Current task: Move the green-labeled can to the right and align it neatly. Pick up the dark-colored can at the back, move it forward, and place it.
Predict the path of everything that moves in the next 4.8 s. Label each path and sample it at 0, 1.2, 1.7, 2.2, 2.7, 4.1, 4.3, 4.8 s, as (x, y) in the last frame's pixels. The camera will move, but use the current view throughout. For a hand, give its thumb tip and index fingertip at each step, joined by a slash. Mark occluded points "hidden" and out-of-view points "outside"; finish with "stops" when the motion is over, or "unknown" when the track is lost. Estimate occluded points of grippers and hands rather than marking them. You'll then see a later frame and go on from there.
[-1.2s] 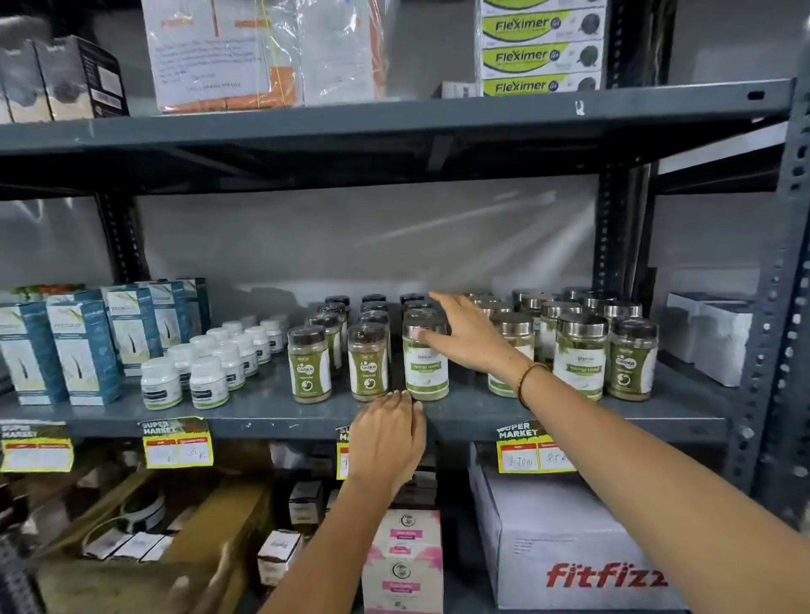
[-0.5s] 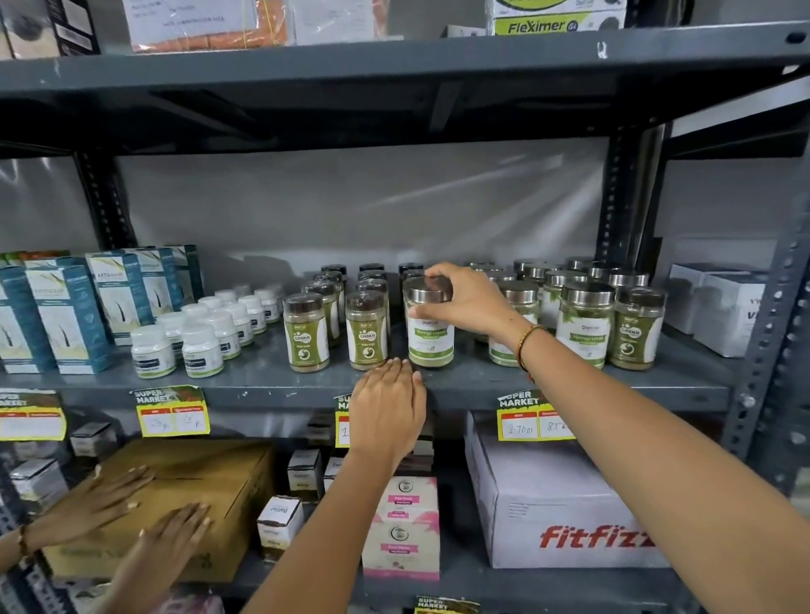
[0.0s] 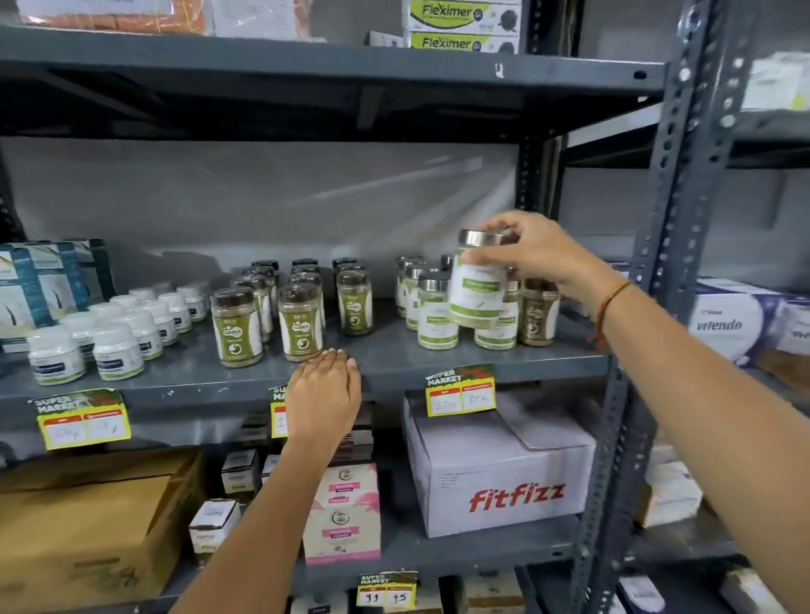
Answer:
green-and-white labeled jar with silver lid: (480, 279) (581, 314) stops
dark olive-labeled jar with dark lid: (539, 313) (539, 313) (539, 306) (538, 293) (483, 215) (363, 318) stops
right hand: (465, 254)/(475, 232) (558, 302)/(585, 286) (526, 292)/(524, 259) (529, 285)/(525, 256) (472, 221)/(470, 177) (359, 291)/(361, 257) (407, 256)/(409, 235) (552, 280)/(560, 265)

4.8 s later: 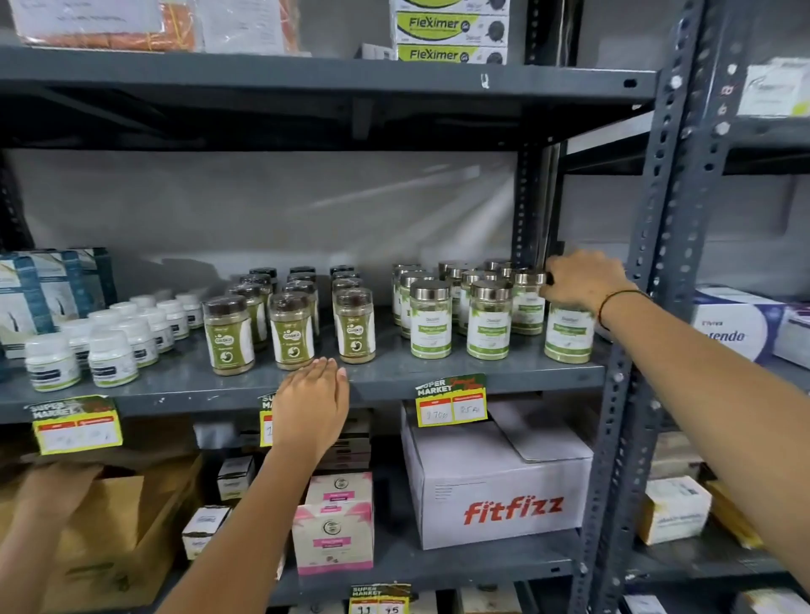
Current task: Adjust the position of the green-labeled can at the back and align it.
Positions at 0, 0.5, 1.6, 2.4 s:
green-and-white labeled jar with silver lid: (570, 324) (566, 322) (548, 328) (548, 328)
right hand: (545, 289)/(555, 273) (543, 298)/(555, 289) (472, 296)/(486, 283) (448, 268)/(462, 244)

